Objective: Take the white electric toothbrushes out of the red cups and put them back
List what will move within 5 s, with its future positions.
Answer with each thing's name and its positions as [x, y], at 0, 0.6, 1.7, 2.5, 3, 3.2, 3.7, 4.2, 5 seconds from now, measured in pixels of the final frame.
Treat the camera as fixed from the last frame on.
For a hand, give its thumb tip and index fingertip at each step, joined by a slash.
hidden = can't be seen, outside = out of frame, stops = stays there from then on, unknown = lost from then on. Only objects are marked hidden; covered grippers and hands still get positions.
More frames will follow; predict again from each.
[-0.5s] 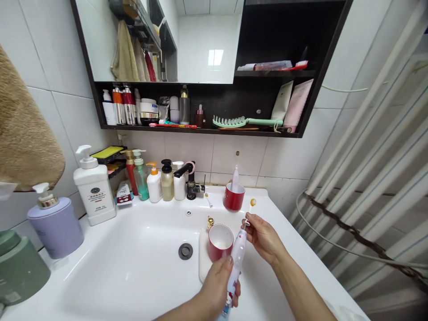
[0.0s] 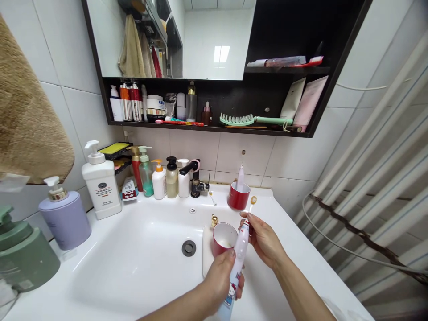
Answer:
red cup with gold ornament: [224, 240] [224, 240] [224, 240] [242, 247] [268, 207] [262, 203] stops
red cup with gold ornament: [239, 196] [239, 196] [239, 196] [239, 196] [239, 196] [239, 196] [241, 224] [234, 251] [226, 239]
Hello Kitty electric toothbrush handle: [236, 266] [235, 266] [225, 248] [245, 225] [276, 190] [266, 186] [258, 183] stops
white and pale blue electric toothbrush handle: [241, 179] [241, 179] [241, 179] [241, 179] [241, 179] [241, 179] [239, 203] [240, 217] [239, 245]
white toothbrush head: [251, 209] [249, 207] [238, 195] [248, 191] [279, 165] [268, 162] [258, 160] stops
white toothbrush head: [243, 158] [243, 158] [243, 158] [243, 158] [243, 158] [243, 158] [243, 176] [257, 180] [256, 200]
left hand: [230, 246]/[242, 267] [231, 245]/[239, 265] [227, 236]/[232, 251] [243, 251]/[245, 249] [272, 208]/[272, 205] [260, 198]/[262, 191] [242, 229]/[242, 223] [231, 258]/[234, 244] [239, 240]/[241, 258]
right hand: [248, 215]/[243, 219] [245, 213]/[241, 222] [237, 220]/[229, 222] [244, 216]/[241, 211] [273, 188]/[270, 187] [267, 185]/[264, 184] [243, 199]/[243, 192] [245, 208]/[245, 201] [249, 209]/[246, 211]

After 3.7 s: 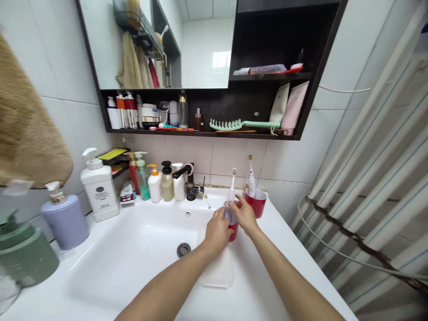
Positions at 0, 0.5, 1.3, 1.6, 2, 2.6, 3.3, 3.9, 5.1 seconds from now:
red cup with gold ornament: [231, 226] [222, 253] [212, 241] stops
white and pale blue electric toothbrush handle: [230, 206] [228, 220] [223, 246] [223, 257] [225, 265] [225, 270] [214, 249] [214, 251] [223, 267]
white toothbrush head: [207, 201] [207, 201] [207, 201] [207, 201] [207, 201] [207, 201] [207, 201] [225, 197] [242, 208]
white toothbrush head: [233, 179] [244, 183] [241, 203] [240, 205] [240, 208] [253, 209] [211, 199] stops
left hand: [231, 231]/[232, 226] [217, 259]/[221, 246] [221, 242]/[225, 259] [222, 243]/[228, 261] [221, 243]/[229, 265] [221, 246]/[231, 270] [204, 230]/[219, 241] [207, 231]/[218, 246] [218, 242]/[229, 267]
right hand: [232, 202]/[234, 195] [231, 210]/[233, 204] [234, 211]/[232, 213] [234, 212]/[234, 215] [235, 213]/[234, 216] [246, 211]/[244, 214] [214, 203]/[214, 205] [218, 202]/[217, 204] [234, 211]/[235, 217]

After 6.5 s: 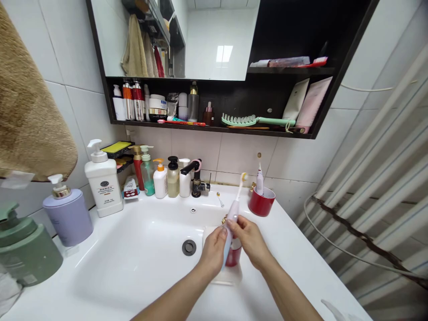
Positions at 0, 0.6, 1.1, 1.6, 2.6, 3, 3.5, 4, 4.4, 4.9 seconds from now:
red cup with gold ornament: [261, 202] [261, 202] [261, 202] [261, 202] [261, 202] [261, 202] [261, 204] [239, 241] [224, 242] [222, 236]
red cup with gold ornament: [233, 251] [231, 247] [241, 200] [239, 196] stops
Hello Kitty electric toothbrush handle: [259, 184] [259, 184] [259, 184] [259, 184] [259, 184] [259, 184] [259, 184] [246, 223] [216, 219] [215, 246]
white and pale blue electric toothbrush handle: [229, 234] [232, 222] [241, 181] [238, 180] stops
white toothbrush head: [240, 187] [236, 193] [245, 161] [241, 158] stops
white toothbrush head: [259, 160] [259, 160] [259, 160] [259, 160] [259, 160] [259, 160] [259, 160] [255, 189] [213, 192] [232, 185]
left hand: [226, 229]/[232, 234] [229, 249]/[233, 244] [241, 199]/[243, 197] [237, 199]/[238, 187] [238, 193]/[246, 193] [217, 200]/[235, 234] [213, 230]/[222, 251] [214, 229]/[219, 232] [221, 217]/[220, 211] [231, 220]/[228, 211]
right hand: [231, 219]/[230, 223] [230, 219]/[229, 222] [242, 185]/[240, 183] [244, 186]/[244, 180] [277, 202]/[258, 199] [245, 202]/[245, 224] [261, 201]/[264, 201] [241, 245]/[243, 244] [224, 247]/[225, 249] [239, 218]/[233, 208]

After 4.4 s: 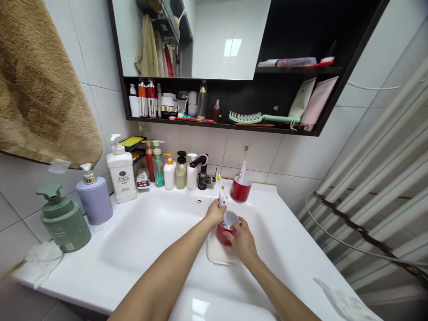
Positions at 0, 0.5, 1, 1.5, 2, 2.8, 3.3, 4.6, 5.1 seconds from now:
Hello Kitty electric toothbrush handle: [222, 208] [223, 227] [230, 238] [234, 246] [231, 247] [222, 229] [234, 247] [230, 244] [230, 243]
white toothbrush head: [219, 185] [238, 177] [243, 195] [246, 197] [249, 194] [218, 192] stops
white toothbrush head: [225, 191] [225, 191] [225, 191] [225, 191] [225, 191] [220, 190] [250, 199] [244, 196] [246, 195]
left hand: [226, 206]/[225, 201] [236, 205]/[233, 199] [233, 219]/[237, 233] [233, 220]/[241, 238] [228, 217]/[237, 235] [218, 208]/[230, 219] [236, 224]/[242, 242] [233, 220]/[239, 236] [234, 220]/[241, 236]
right hand: [228, 231]/[229, 233] [243, 204]/[238, 197] [240, 201]/[238, 202] [242, 202]/[241, 204] [243, 199]/[240, 201] [219, 188]/[219, 188] [248, 201]/[248, 205] [239, 202]/[239, 210] [240, 202]/[240, 213]

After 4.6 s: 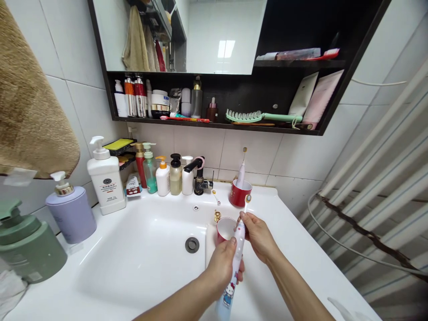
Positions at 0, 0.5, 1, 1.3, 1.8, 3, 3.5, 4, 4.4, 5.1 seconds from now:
red cup with gold ornament: [226, 233] [226, 233] [226, 233] [231, 240] [247, 235] [269, 200] stops
red cup with gold ornament: [239, 193] [239, 193] [239, 193] [239, 193] [239, 193] [246, 212] [241, 248] [231, 236] stops
Hello Kitty electric toothbrush handle: [233, 267] [232, 265] [225, 252] [237, 216] [251, 218] [267, 181] stops
white and pale blue electric toothbrush handle: [241, 177] [241, 177] [241, 177] [241, 177] [241, 177] [244, 193] [241, 222] [236, 256] [242, 264] [243, 264]
white toothbrush head: [244, 155] [244, 155] [244, 155] [244, 155] [244, 155] [252, 168] [249, 196] [241, 196] [254, 203] [255, 205]
white toothbrush head: [246, 205] [248, 203] [236, 196] [259, 178] [256, 184] [269, 158] stops
left hand: [235, 235]/[242, 254] [236, 235]/[244, 252] [225, 221]/[235, 237] [227, 241]/[228, 230] [248, 242]/[249, 239] [246, 218]/[248, 213] [239, 256]/[243, 245] [233, 233]/[248, 254] [235, 236]/[250, 261] [237, 238]/[251, 262]
right hand: [241, 211]/[241, 221] [242, 211]/[242, 224] [230, 220]/[225, 219] [242, 202]/[241, 196] [251, 206]/[247, 204] [258, 194]/[257, 189] [246, 207]/[243, 204] [244, 214]/[237, 211] [249, 211]/[247, 215] [250, 212]/[248, 216]

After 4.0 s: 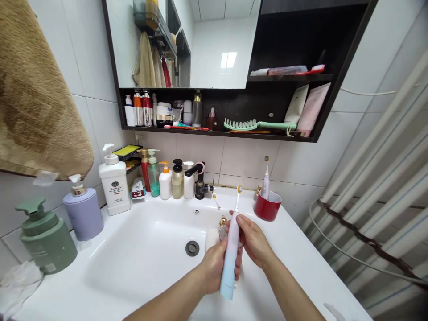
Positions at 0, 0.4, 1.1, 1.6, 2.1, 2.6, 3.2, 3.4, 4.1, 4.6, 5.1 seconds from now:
white and pale blue electric toothbrush handle: [231, 256] [236, 262] [237, 262] [237, 262] [236, 264] [225, 247] [223, 243] [231, 256] [239, 264] [235, 263] [233, 263]
white toothbrush head: [237, 199] [249, 206] [251, 208] [254, 208] [253, 210] [223, 199] stops
white toothbrush head: [217, 202] [217, 202] [217, 202] [217, 202] [217, 202] [217, 202] [216, 199] [249, 207] [260, 214] [253, 208] [252, 207]
left hand: [228, 234]/[242, 254] [230, 236]/[245, 262] [232, 238]/[245, 263] [232, 237]/[244, 263] [231, 243]/[245, 267] [216, 231]/[235, 249] [216, 226]/[235, 243] [226, 235]/[242, 258] [232, 240]/[246, 271] [230, 240]/[246, 266] [231, 237]/[243, 263]
right hand: [238, 215]/[232, 213] [244, 214]/[242, 217] [246, 214]/[244, 218] [247, 214]/[246, 218] [250, 211]/[248, 215] [225, 204]/[227, 205] [219, 205]/[220, 204] [240, 211]/[241, 212] [253, 212]/[254, 220] [250, 212]/[246, 220] [245, 211]/[242, 221]

